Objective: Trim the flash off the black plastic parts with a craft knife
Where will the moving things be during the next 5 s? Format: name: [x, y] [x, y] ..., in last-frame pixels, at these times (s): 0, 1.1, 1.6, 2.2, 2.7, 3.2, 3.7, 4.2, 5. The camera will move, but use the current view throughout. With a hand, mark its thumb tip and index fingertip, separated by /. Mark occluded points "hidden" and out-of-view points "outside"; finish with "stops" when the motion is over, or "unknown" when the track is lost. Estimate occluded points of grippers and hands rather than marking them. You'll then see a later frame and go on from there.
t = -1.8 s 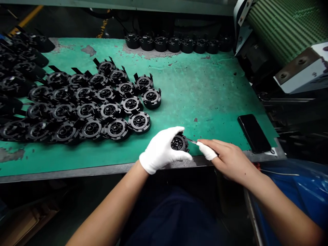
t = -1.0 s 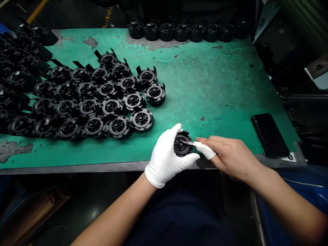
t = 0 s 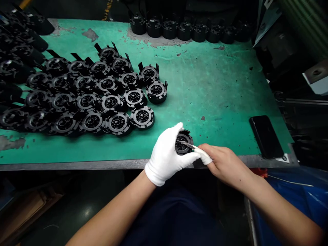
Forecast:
craft knife: [193, 147] [200, 140] [197, 141] [198, 151] [195, 140] [197, 153] [197, 158] [197, 133] [196, 153]
round black plastic part: [183, 143] [184, 143] [184, 142] [185, 143] [180, 146] [180, 147] [182, 150] [180, 144] [180, 145]
left hand: [201, 156]/[182, 124] [200, 158]/[186, 127] [200, 158]/[187, 127] [201, 157]/[187, 127] [193, 171]/[169, 136] [195, 165]/[179, 134] [200, 164]/[183, 138] [192, 176]/[176, 148] [195, 159]/[179, 131]
right hand: [206, 156]/[196, 154] [218, 147]/[204, 141] [216, 147]/[200, 140] [213, 159]/[198, 152] [204, 149]/[192, 139] [210, 165]/[198, 153] [213, 171]/[199, 156] [199, 147]/[192, 138] [207, 165]/[194, 155]

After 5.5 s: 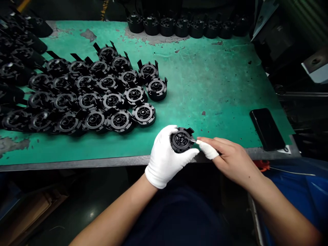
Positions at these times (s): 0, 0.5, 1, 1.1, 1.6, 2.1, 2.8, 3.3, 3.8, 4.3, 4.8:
craft knife: [196, 141] [196, 141] [195, 141] [195, 140] [203, 151] [202, 144] [198, 143] [199, 144] [201, 151] [199, 152] [197, 151]
left hand: [196, 150]/[181, 131] [197, 150]/[181, 131] [196, 150]/[181, 131] [196, 149]/[181, 131] [201, 149]/[183, 133] [203, 148]/[185, 136] [188, 155]/[186, 125] [190, 154]/[186, 126] [200, 156]/[182, 131] [201, 158]/[184, 132] [201, 159]/[185, 132]
right hand: [208, 148]/[198, 141] [206, 147]/[199, 139] [206, 148]/[199, 138] [206, 147]/[199, 138] [211, 156]/[204, 147] [213, 154]/[205, 144] [213, 146]/[201, 141] [215, 145]/[202, 141] [216, 160]/[202, 149] [214, 163]/[197, 151] [214, 161]/[196, 151]

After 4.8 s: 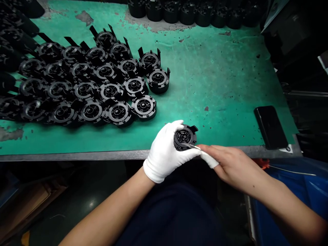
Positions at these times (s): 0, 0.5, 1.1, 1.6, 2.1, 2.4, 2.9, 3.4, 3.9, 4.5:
craft knife: [198, 148] [203, 145] [209, 135] [195, 130] [189, 128] [201, 132] [199, 132] [197, 141] [197, 139] [187, 156]
round black plastic part: [184, 138] [183, 137] [178, 128] [179, 131] [182, 133] [182, 133] [182, 133] [183, 133] [185, 132] [180, 133]
left hand: [202, 155]/[186, 127] [193, 152]/[187, 117] [192, 139]/[177, 107] [190, 140]/[177, 109] [190, 138]/[177, 114] [192, 138]/[178, 115] [193, 139]/[179, 114] [192, 144]/[190, 114] [191, 146]/[195, 117] [191, 143]/[176, 119]
right hand: [214, 158]/[196, 147] [218, 153]/[202, 145] [223, 144]/[208, 136] [209, 137]/[197, 129] [202, 136]/[194, 127] [207, 139]/[199, 132] [207, 140]/[201, 133] [215, 148]/[195, 140] [213, 145]/[194, 139] [191, 172]/[183, 164]

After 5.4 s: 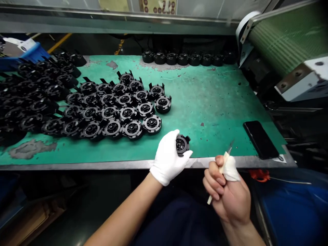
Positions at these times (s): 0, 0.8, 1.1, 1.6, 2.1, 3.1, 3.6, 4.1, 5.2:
craft knife: [227, 156] [194, 140] [197, 136] [205, 120] [201, 144] [195, 148] [198, 142] [207, 182] [191, 168]
round black plastic part: [180, 145] [182, 139] [183, 139] [182, 138] [183, 142] [184, 145] [184, 146] [187, 174] [184, 165]
left hand: [189, 153]/[179, 131] [194, 145]/[179, 125] [193, 145]/[181, 126] [194, 145]/[181, 126] [194, 151]/[185, 128] [195, 158]/[188, 132] [195, 157]/[189, 132] [183, 164]/[182, 148] [176, 168]/[186, 156]
right hand: [228, 163]/[219, 172] [203, 139]/[195, 136] [205, 134]/[197, 133] [211, 124]/[203, 122] [208, 151]/[198, 144] [204, 151]/[196, 148] [204, 148]/[199, 145] [189, 180]/[188, 164] [195, 170]/[192, 179]

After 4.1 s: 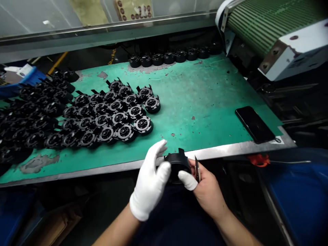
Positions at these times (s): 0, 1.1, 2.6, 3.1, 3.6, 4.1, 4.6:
craft knife: [197, 172] [185, 162] [174, 167] [174, 168] [174, 169] [174, 167] [171, 164]
round black plastic part: [177, 167] [175, 166] [161, 170] [161, 171] stops
left hand: [170, 158]/[169, 143] [170, 164]/[177, 150] [168, 167]/[165, 154] [168, 167]/[167, 156] [169, 167]/[167, 156] [169, 170]/[172, 165] [168, 169]/[172, 167]
right hand: [179, 173]/[179, 158] [189, 163]/[187, 172] [177, 171]/[168, 169] [178, 173]/[169, 169] [177, 170]/[174, 179] [177, 169]/[171, 174] [175, 167]/[169, 172]

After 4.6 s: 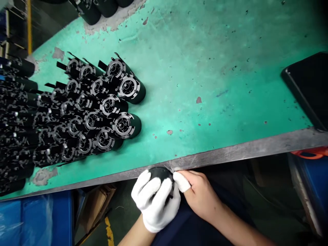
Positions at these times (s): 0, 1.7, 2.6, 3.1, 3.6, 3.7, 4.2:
craft knife: [173, 172] hidden hidden [217, 160] [239, 113] [246, 113] [188, 139]
round black plastic part: [159, 183] [130, 108] stops
round black plastic part: [91, 14] outside [161, 160] [185, 155] [186, 152] [187, 151] [166, 136]
left hand: [170, 181]/[172, 186] outside [153, 176]/[156, 120] [195, 176]/[169, 144] [191, 175]/[178, 140] [186, 173]/[177, 138] [177, 154]/[145, 124]

